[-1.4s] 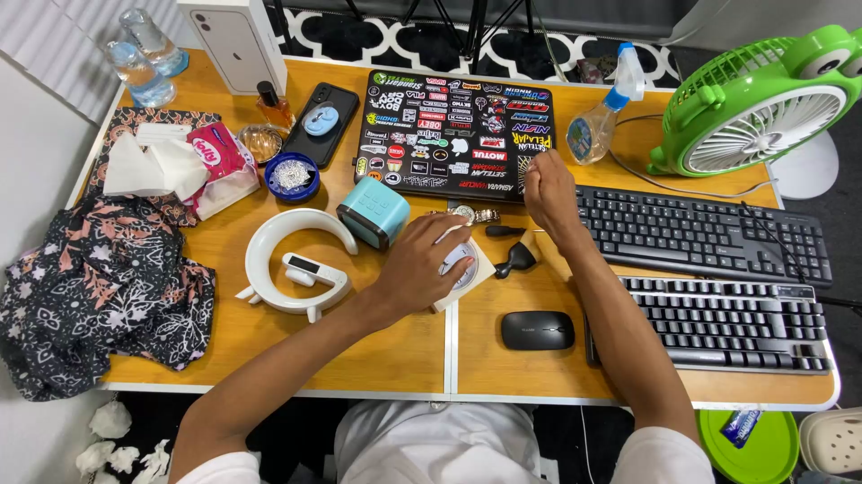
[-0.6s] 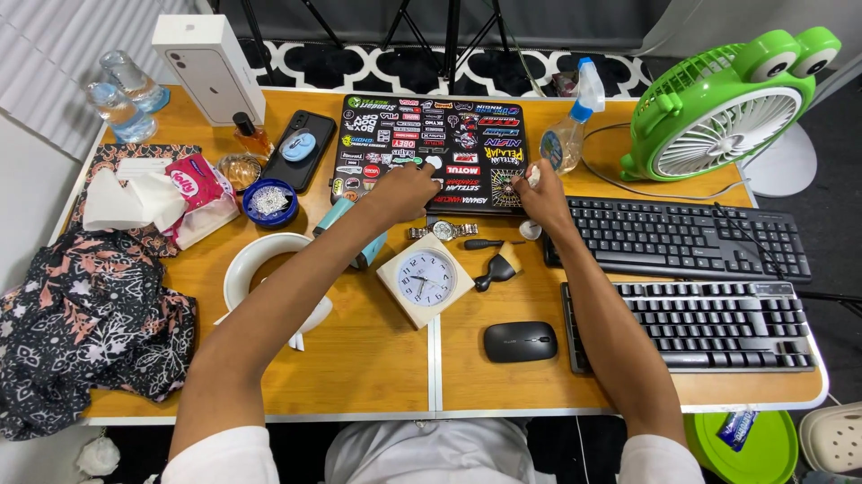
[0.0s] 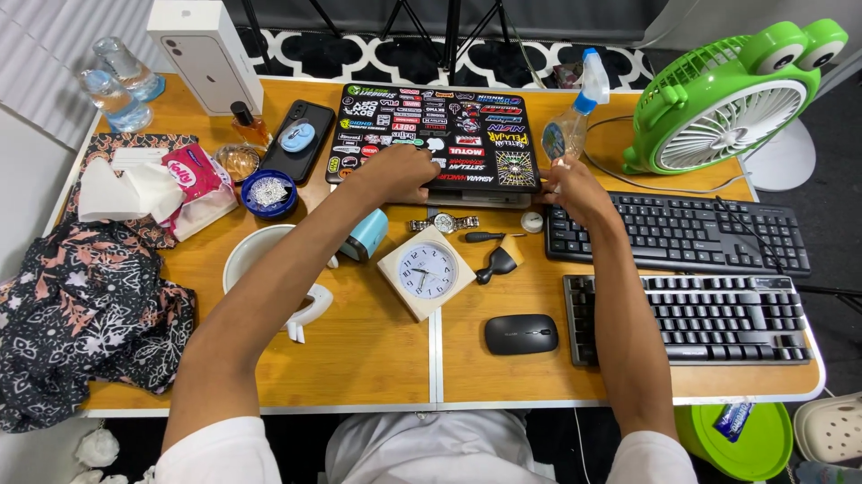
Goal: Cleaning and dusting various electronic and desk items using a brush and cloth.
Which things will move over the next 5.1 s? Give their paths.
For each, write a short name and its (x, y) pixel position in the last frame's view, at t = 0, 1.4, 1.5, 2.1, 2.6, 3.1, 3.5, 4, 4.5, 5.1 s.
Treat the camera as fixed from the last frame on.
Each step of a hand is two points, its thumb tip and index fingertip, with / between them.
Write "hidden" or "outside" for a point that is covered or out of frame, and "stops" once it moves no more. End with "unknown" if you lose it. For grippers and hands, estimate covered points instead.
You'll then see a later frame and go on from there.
teal cube speaker: (364, 234) (364, 234) (364, 234) (354, 230) (429, 260) (406, 225) (415, 222) (424, 227) stops
crumpled white tissue: (562, 164) (531, 185) (531, 186) (527, 185) (524, 178) (497, 193) (469, 210) (448, 215) (468, 223) (477, 223)
white G-shaped lamp with clock display: (276, 280) (276, 280) (276, 280) (284, 298) (276, 269) stops
left hand: (419, 188)/(418, 179) (348, 123)/(339, 105) (322, 142)/(314, 119) (347, 260)/(362, 189) (443, 290)/(412, 214) (422, 244)/(388, 190) (409, 229)/(385, 186) (429, 247)/(405, 199) (437, 255)/(409, 200) (438, 261)/(412, 204)
right hand: (548, 170)/(547, 161) (508, 218)/(527, 165) (507, 218)/(530, 161) (496, 194)/(529, 162) (517, 177)/(524, 175) (523, 182)/(526, 173) (462, 222)/(473, 205) (450, 222)/(451, 215) (448, 222)/(468, 213) (456, 222)/(478, 221)

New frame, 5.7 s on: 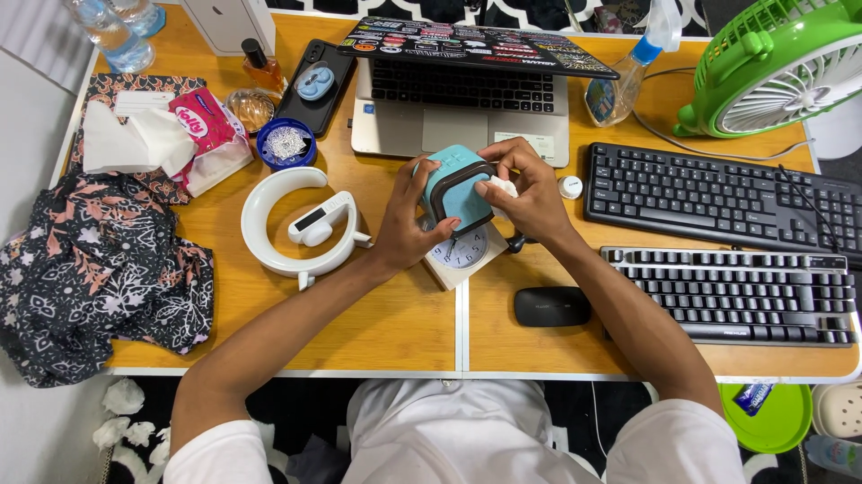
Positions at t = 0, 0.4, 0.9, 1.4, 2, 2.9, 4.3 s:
crumpled white tissue: (504, 187) (501, 187) (455, 206) (463, 196) (469, 190) (490, 182) (498, 180)
right hand: (480, 186)/(504, 185) (477, 184)/(499, 183) (460, 219)/(455, 202) (467, 204)/(466, 189) (467, 197)/(473, 184) (482, 185)/(492, 174) (486, 181)/(494, 173)

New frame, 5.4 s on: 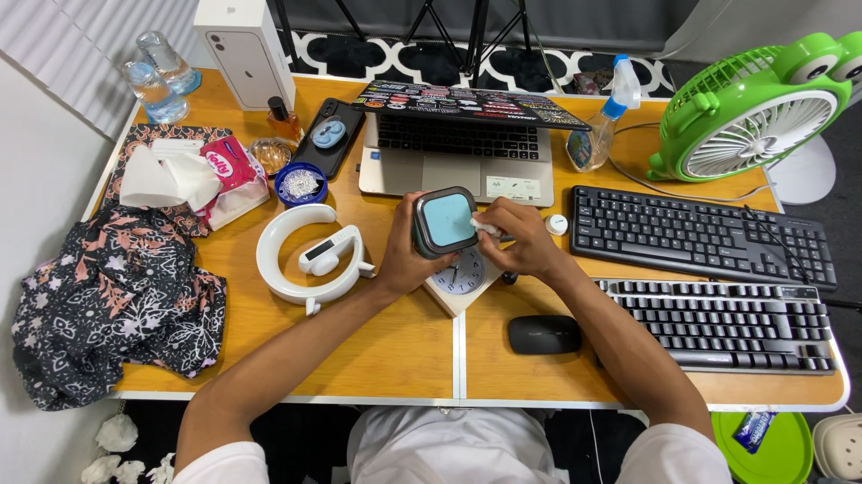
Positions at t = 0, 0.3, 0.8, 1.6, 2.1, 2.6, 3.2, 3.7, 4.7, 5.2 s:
crumpled white tissue: (485, 227) (479, 214) (481, 205) (440, 260) (495, 247) (493, 237) (484, 256) (491, 231) (445, 253) (447, 247)
left hand: (461, 258)/(428, 194) (462, 264)/(432, 197) (461, 272)/(432, 201) (459, 262)/(430, 202) (463, 265)/(427, 197) (465, 274)/(433, 207) (466, 269)/(433, 200) (465, 271)/(434, 202) (460, 274)/(445, 213) (459, 275)/(451, 222)
right hand: (481, 234)/(475, 219) (476, 224)/(471, 201) (482, 215)/(472, 194) (454, 280)/(436, 259) (493, 254)/(492, 243) (489, 245)/(493, 238) (481, 260)/(490, 253) (487, 238)/(491, 228) (454, 260)/(444, 250) (460, 254)/(454, 246)

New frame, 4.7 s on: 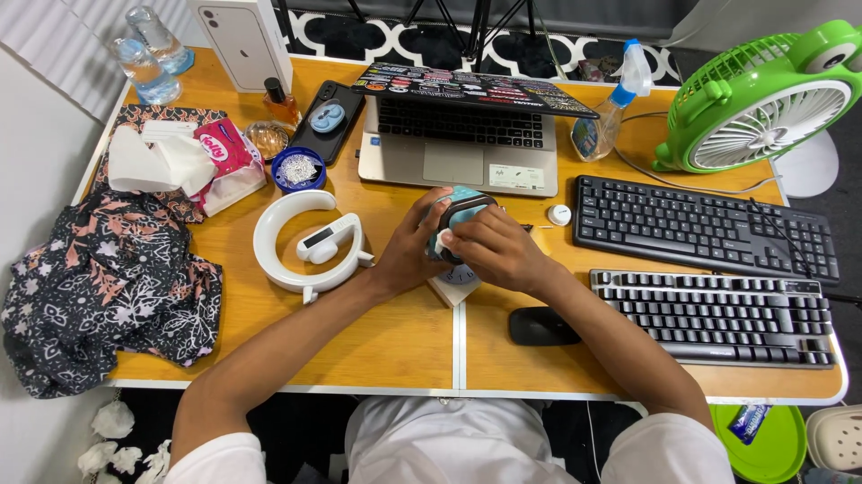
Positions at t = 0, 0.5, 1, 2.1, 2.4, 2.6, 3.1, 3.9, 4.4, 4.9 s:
crumpled white tissue: (446, 242) (448, 236) (445, 243) (440, 248) (475, 204) (439, 248) (455, 233) stops
left hand: (460, 264)/(447, 200) (459, 264)/(453, 210) (460, 264)/(446, 197) (461, 262)/(449, 205) (463, 265)/(448, 206) (463, 264)/(448, 202) (464, 264)/(436, 189) (461, 258)/(432, 183) stops
right hand: (455, 249)/(445, 239) (461, 244)/(456, 235) (457, 252)/(449, 241) (449, 255)/(445, 247) (478, 212)/(480, 202) (444, 255)/(441, 247) (461, 237)/(459, 228) (457, 251)/(450, 236) stops

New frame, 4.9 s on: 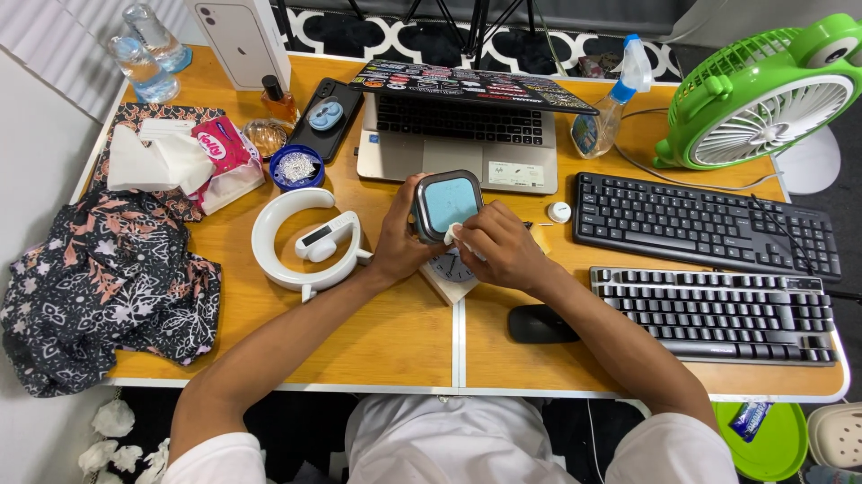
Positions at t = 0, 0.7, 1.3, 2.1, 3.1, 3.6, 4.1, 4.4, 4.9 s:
teal cube speaker: (447, 207) (448, 208) (453, 216) (453, 218) stops
crumpled white tissue: (454, 235) (460, 228) (467, 208) (459, 221) (478, 197) (475, 198) (457, 220) (459, 233) (461, 225)
left hand: (461, 246)/(430, 176) (461, 247)/(430, 176) (462, 260)/(430, 187) (463, 262)/(433, 191) (461, 259)/(437, 194) (464, 260)/(435, 194) (464, 263)/(441, 197) (464, 264)/(435, 198) (463, 264)/(448, 204)
right hand: (457, 243)/(456, 231) (463, 237)/(464, 227) (473, 218)/(474, 209) (462, 231)/(462, 223) (482, 205)/(481, 193) (474, 207)/(478, 197) (459, 229)/(462, 223) (456, 241)/(461, 234) (458, 234)/(463, 223)

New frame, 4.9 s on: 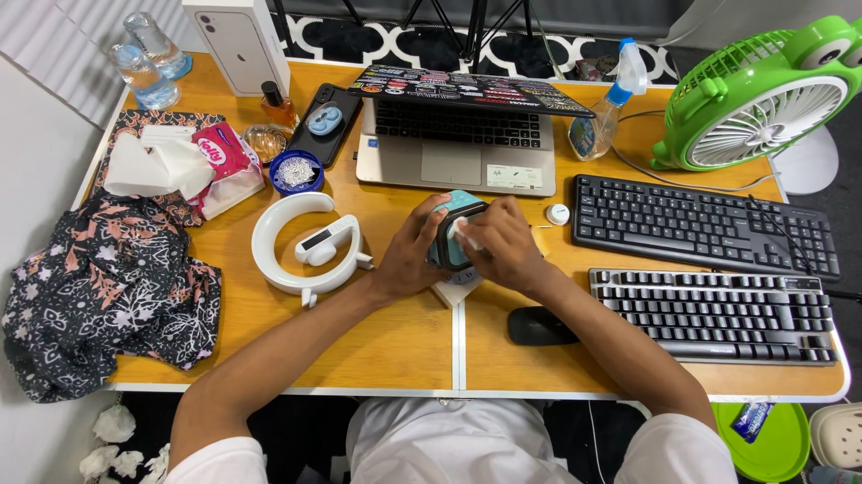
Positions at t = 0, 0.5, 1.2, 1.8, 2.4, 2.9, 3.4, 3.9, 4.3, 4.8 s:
teal cube speaker: (457, 227) (458, 229) (461, 224) (460, 224) (454, 223) (457, 221) (449, 220) (449, 218) (447, 215) (445, 209)
crumpled white tissue: (459, 230) (465, 219) (441, 249) (439, 250) (446, 240) (435, 259) (446, 239) (472, 207) (466, 216) (462, 225)
left hand: (462, 269)/(446, 209) (460, 273)/(446, 211) (464, 269)/(444, 208) (463, 268)/(444, 207) (461, 264)/(439, 198) (461, 260)/(434, 190) (462, 258)/(438, 188) (461, 258)/(431, 182) (460, 254)/(426, 180) (458, 250)/(421, 177)
right hand: (457, 239)/(461, 228) (465, 228)/(469, 217) (447, 254)/(442, 246) (445, 259)/(440, 251) (450, 248)/(445, 238) (443, 267)/(436, 258) (447, 248)/(449, 238) (472, 214)/(474, 203) (468, 223)/(469, 212) (464, 231)/(464, 222)

